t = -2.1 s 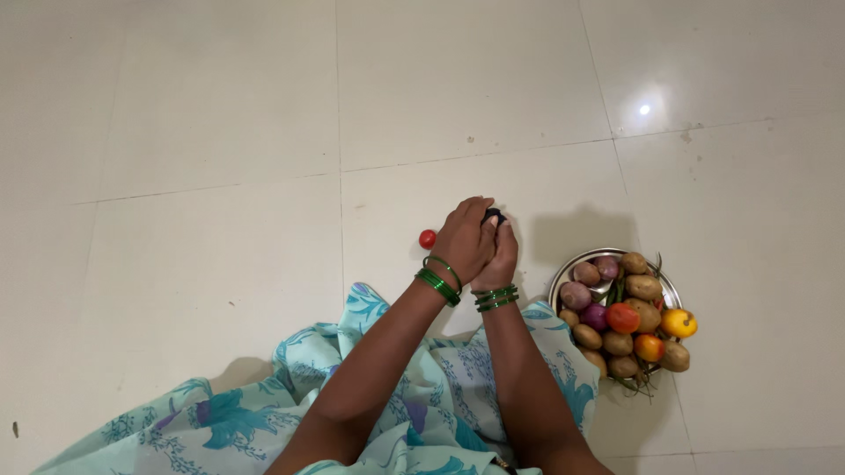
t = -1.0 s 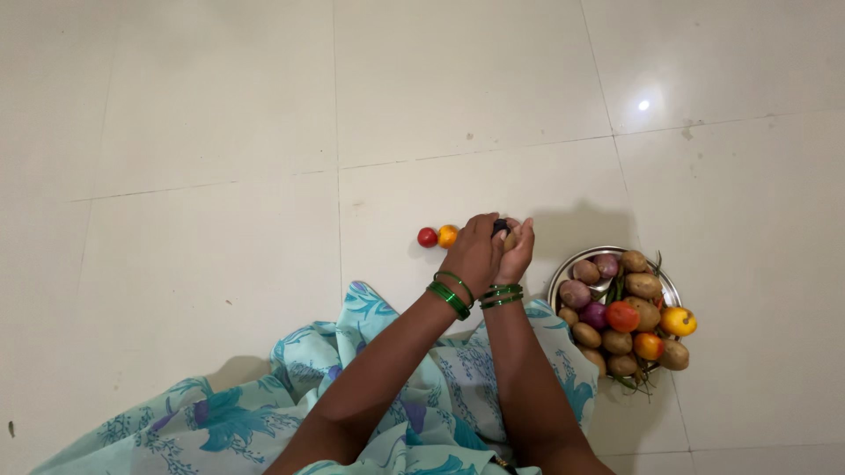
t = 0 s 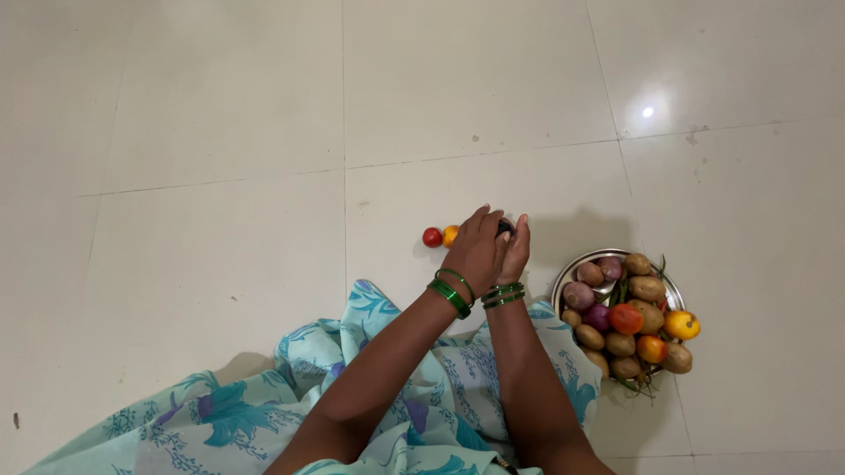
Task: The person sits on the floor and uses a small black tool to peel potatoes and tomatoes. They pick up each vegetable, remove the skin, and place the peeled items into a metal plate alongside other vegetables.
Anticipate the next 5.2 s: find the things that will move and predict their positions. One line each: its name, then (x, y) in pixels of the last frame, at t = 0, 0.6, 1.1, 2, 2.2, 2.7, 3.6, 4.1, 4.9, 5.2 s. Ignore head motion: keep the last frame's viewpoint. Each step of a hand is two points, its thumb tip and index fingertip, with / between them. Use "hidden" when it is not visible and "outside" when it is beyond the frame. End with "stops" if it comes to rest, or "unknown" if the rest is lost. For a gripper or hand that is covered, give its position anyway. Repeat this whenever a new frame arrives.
light brown potato: hidden hidden (458, 216) (482, 205) (487, 201) (489, 204) (456, 213) (449, 225) (482, 214) (471, 214)
small black cloth: (504, 227) (502, 228) (449, 192) (472, 204) (480, 206) (479, 208) (447, 195) (439, 196) (476, 198) (478, 201)
left hand: (505, 238)/(498, 214) (503, 240)/(496, 213) (450, 196)/(449, 184) (471, 220)/(468, 193) (477, 224)/(475, 197) (477, 223)/(475, 198) (450, 204)/(448, 182) (437, 197)/(441, 185) (469, 211)/(468, 188) (471, 214)/(471, 191)
right hand: (528, 218)/(499, 221) (510, 226)/(489, 217) (452, 241)/(457, 198) (469, 221)/(481, 194) (468, 226)/(481, 193) (484, 217)/(484, 195) (453, 224)/(460, 197) (432, 248)/(437, 208) (468, 217)/(480, 194) (467, 220)/(483, 194)

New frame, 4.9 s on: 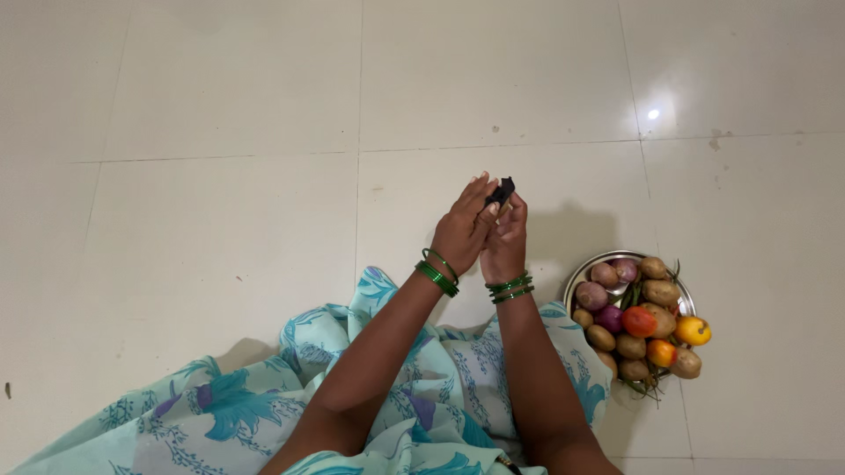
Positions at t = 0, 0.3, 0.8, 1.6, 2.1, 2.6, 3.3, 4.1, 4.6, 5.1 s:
light brown potato: (503, 208) (492, 207) (473, 205) (490, 209) (503, 204) (507, 200) (514, 194) (491, 206) (486, 208) (481, 211)
small black cloth: (502, 193) (503, 196) (468, 183) (489, 189) (500, 193) (500, 194) (500, 194) (480, 194) (494, 192) (478, 190)
left hand: (494, 205)/(494, 181) (495, 209)/(497, 185) (463, 190)/(457, 171) (484, 198)/(485, 178) (496, 210)/(495, 186) (501, 216)/(500, 188) (499, 215)/(495, 189) (467, 189)/(466, 172) (490, 207)/(485, 184) (474, 200)/(474, 178)
right hand: (489, 210)/(502, 188) (487, 214)/(505, 188) (467, 223)/(482, 187) (485, 220)/(485, 202) (499, 207)/(499, 200) (519, 203)/(507, 198) (506, 204)/(518, 188) (481, 211)/(499, 188) (483, 215)/(491, 195) (469, 231)/(487, 192)

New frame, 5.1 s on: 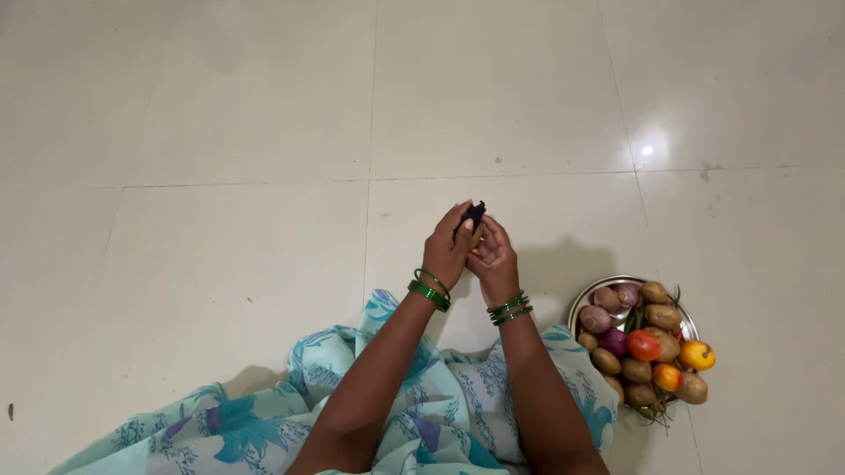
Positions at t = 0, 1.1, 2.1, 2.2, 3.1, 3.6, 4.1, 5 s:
light brown potato: (477, 234) (473, 230) (489, 224) (482, 229) (494, 224) (471, 236) (493, 227) (474, 235)
right hand: (465, 253)/(482, 216) (460, 249)/(478, 212) (470, 242)/(491, 212) (466, 246)/(486, 212) (476, 241)/(499, 211) (456, 256)/(476, 218) (478, 244)/(499, 212) (459, 255)/(479, 217)

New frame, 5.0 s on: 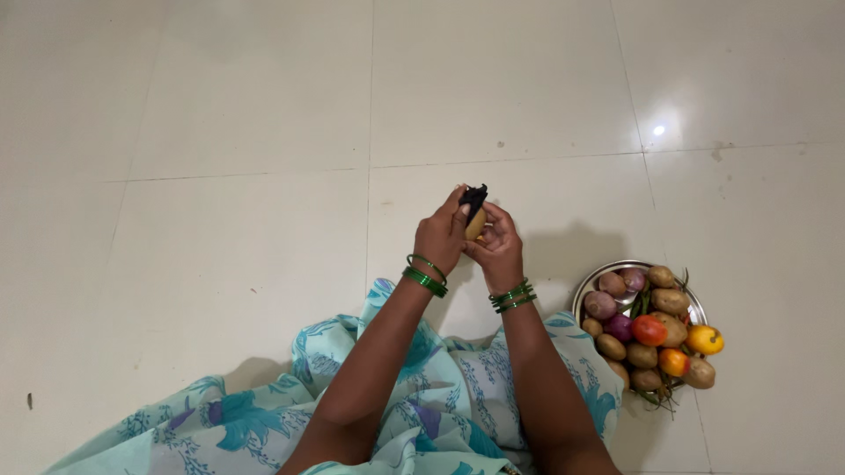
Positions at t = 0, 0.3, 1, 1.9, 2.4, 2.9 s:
light brown potato: (475, 222) (473, 215) (463, 218) (469, 218) (472, 218) (489, 210)
small black cloth: (473, 199) (469, 195) (453, 200) (485, 202) (466, 197) (481, 198)
left hand: (465, 207)/(463, 184) (460, 201)/(460, 185) (444, 210)/(454, 210) (474, 220)/(483, 195) (457, 208)/(457, 189) (471, 214)/(473, 191)
right hand: (461, 242)/(481, 203) (458, 235)/(481, 196) (455, 239)/(476, 197) (475, 222)/(495, 198) (459, 239)/(483, 202) (475, 225)/(496, 197)

